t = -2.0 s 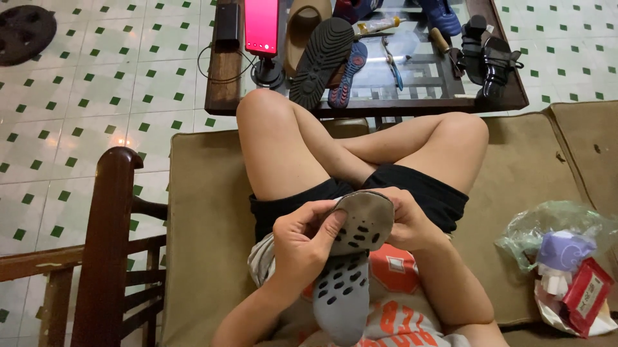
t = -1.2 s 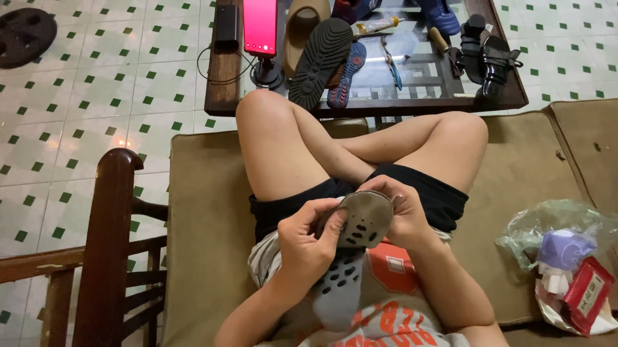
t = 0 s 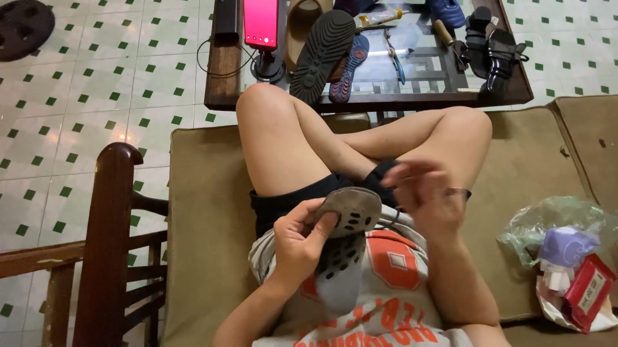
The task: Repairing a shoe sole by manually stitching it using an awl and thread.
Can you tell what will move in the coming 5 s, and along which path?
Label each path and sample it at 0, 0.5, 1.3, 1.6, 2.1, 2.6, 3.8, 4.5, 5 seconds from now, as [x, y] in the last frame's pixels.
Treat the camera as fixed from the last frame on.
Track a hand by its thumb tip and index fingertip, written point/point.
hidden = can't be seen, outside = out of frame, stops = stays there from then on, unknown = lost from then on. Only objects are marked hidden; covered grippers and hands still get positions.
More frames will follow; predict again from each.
grey perforated leather shoe upper: [349, 221] [341, 220] [348, 229] [349, 224] [348, 227] [349, 225] [357, 233] stops
metal tweezers: hidden [444, 220] [396, 242] [399, 228] [397, 239] [400, 242] [401, 262] [400, 267] [401, 269]
black lace cord: [391, 218] [388, 227] hidden hidden hidden hidden [387, 207] [346, 266] [351, 276]
left hand: [333, 212]/[336, 205] [326, 208]/[333, 204] [331, 220]/[339, 208] [338, 220]/[351, 219] [338, 219]/[351, 220] [337, 219]/[350, 219] [345, 226]/[342, 244] [342, 224]/[347, 236] [342, 226]/[351, 230]
right hand: [440, 171]/[397, 162] [497, 248]/[449, 222] [392, 250]/[378, 238] [400, 238]/[385, 229] [395, 246]/[383, 236] [402, 248]/[388, 242] [405, 270]/[390, 265] [405, 271]/[390, 269] [408, 275]/[390, 269]

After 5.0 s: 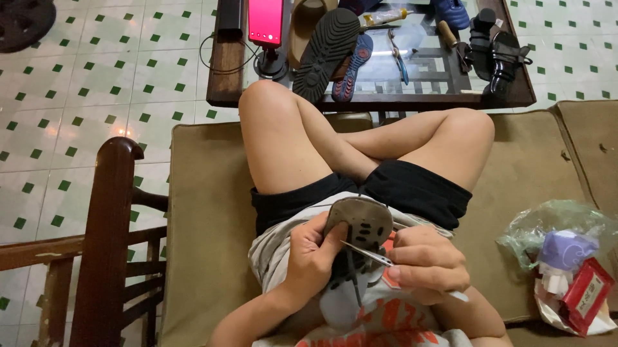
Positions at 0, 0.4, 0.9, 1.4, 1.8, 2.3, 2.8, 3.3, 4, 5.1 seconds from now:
metal tweezers: [403, 269] [401, 258] [403, 261] [406, 268] [404, 258] [404, 259] [405, 261] [409, 260] [405, 248] [407, 251]
black lace cord: [352, 275] [349, 279] [341, 284] [336, 284] [333, 286] [328, 286] [330, 287] [340, 294] [341, 295] [369, 304]
right hand: [410, 274]/[392, 268] [409, 262]/[391, 260] [405, 264]/[393, 262] [407, 271]/[395, 268] [407, 263]/[395, 261] [411, 265]/[396, 263] [410, 267]/[396, 266] [417, 262]/[405, 262] [408, 250]/[399, 249] [410, 254]/[403, 253]

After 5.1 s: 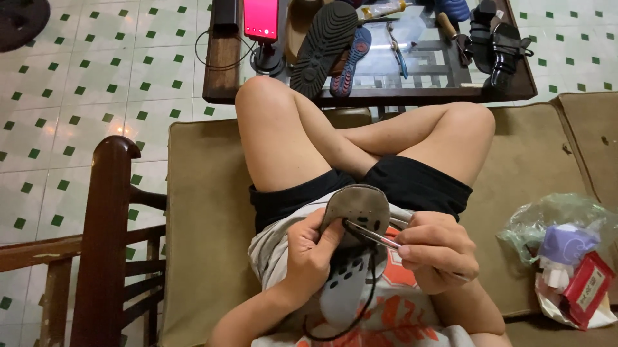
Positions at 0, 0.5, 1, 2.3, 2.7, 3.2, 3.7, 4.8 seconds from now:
metal tweezers: [407, 250] [407, 249] [416, 247] [462, 255] [453, 255] [407, 246] [416, 249] [415, 255]
black lace cord: [368, 304] [373, 304] [371, 291] [378, 260] [379, 256] [375, 261] [376, 262] [378, 276]
left hand: [341, 219]/[350, 225] [341, 220]/[344, 233] [340, 219]/[346, 230] [337, 218]/[346, 223] [337, 218]/[348, 221] [339, 221]/[348, 227] [340, 220]/[341, 237] [343, 221]/[350, 230]
right hand: [409, 252]/[403, 251] [409, 250]/[401, 250] [418, 249]/[410, 248] [474, 263]/[460, 256] [483, 266]/[455, 258] [414, 249]/[402, 249] [422, 258]/[415, 251] [425, 261]/[415, 255]

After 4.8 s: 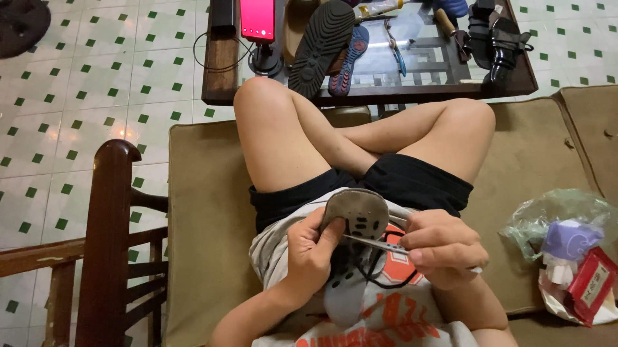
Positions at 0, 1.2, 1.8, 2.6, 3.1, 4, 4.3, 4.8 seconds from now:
grey perforated leather shoe upper: [355, 226] [313, 172] [345, 200] [337, 198] [342, 198] [339, 199] stops
metal tweezers: [411, 253] [385, 286] [390, 233] [380, 241] [377, 239] [376, 237] [381, 237] [378, 241]
black lace cord: [375, 275] [327, 147] [363, 192] [350, 190] [357, 196] [359, 196] [363, 196] [367, 199]
left hand: [340, 220]/[347, 228] [301, 179]/[294, 162] [331, 211]/[331, 206] [327, 218]/[327, 197] [329, 212]/[331, 200] [323, 206]/[327, 214] [318, 206]/[326, 209] [318, 206]/[325, 206]
right hand: [422, 259]/[412, 253] [400, 304]/[381, 286] [393, 241]/[376, 225] [383, 247]/[372, 232] [381, 245]/[368, 230] [380, 247]/[368, 230] [389, 250]/[376, 230] [385, 254]/[371, 235]

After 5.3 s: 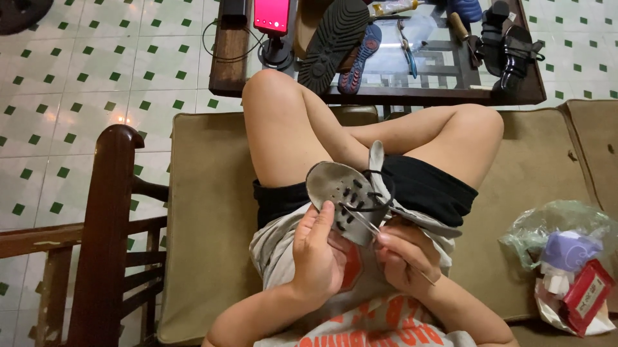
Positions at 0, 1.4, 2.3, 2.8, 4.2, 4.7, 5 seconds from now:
black lace cord: [384, 203] [391, 211] [396, 218] [402, 220] [404, 221] [402, 215] [400, 214]
left hand: [329, 204]/[336, 205] [331, 202]/[341, 203] [331, 202]/[339, 207] [332, 200]/[342, 203] [328, 206]/[336, 196] [332, 204]/[342, 195] [331, 204]/[341, 191]
right hand: [394, 254]/[383, 238] [386, 245]/[379, 235] [385, 246]/[378, 240] [388, 243]/[380, 239] [388, 252]/[382, 244] [396, 242]/[384, 233] [397, 238]/[383, 233]

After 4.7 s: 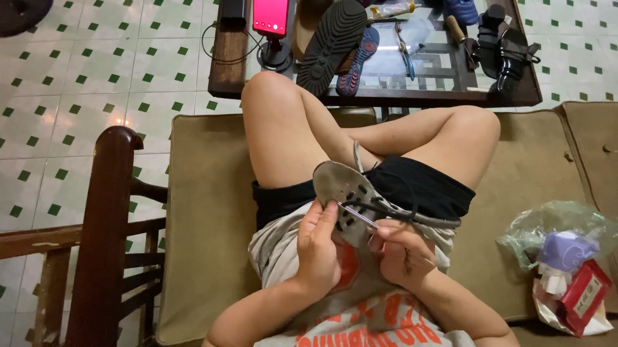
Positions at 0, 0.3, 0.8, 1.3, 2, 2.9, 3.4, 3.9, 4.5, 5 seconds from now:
grey perforated leather shoe upper: [350, 200] [348, 201] [350, 196] [345, 195] [351, 198] [345, 196] [339, 192] [366, 196] [375, 194] [377, 194]
metal tweezers: [386, 232] [387, 232] [445, 207] hidden hidden hidden hidden hidden hidden hidden
black lace cord: [401, 214] [398, 213] [392, 196] [374, 212] [379, 230] hidden hidden [483, 266] [418, 250] [411, 253]
left hand: [331, 204]/[341, 194] [330, 204]/[340, 191] [327, 197]/[335, 181] [319, 193]/[330, 181] [326, 195]/[338, 182] [320, 193]/[330, 183] [313, 188]/[321, 176] [352, 205]/[349, 191] [363, 212]/[369, 201] [366, 215]/[371, 201]
right hand: [395, 241]/[382, 232] [395, 237]/[382, 232] [447, 210]/[448, 209] [490, 178]/[470, 174] [398, 212]/[374, 212] unknown

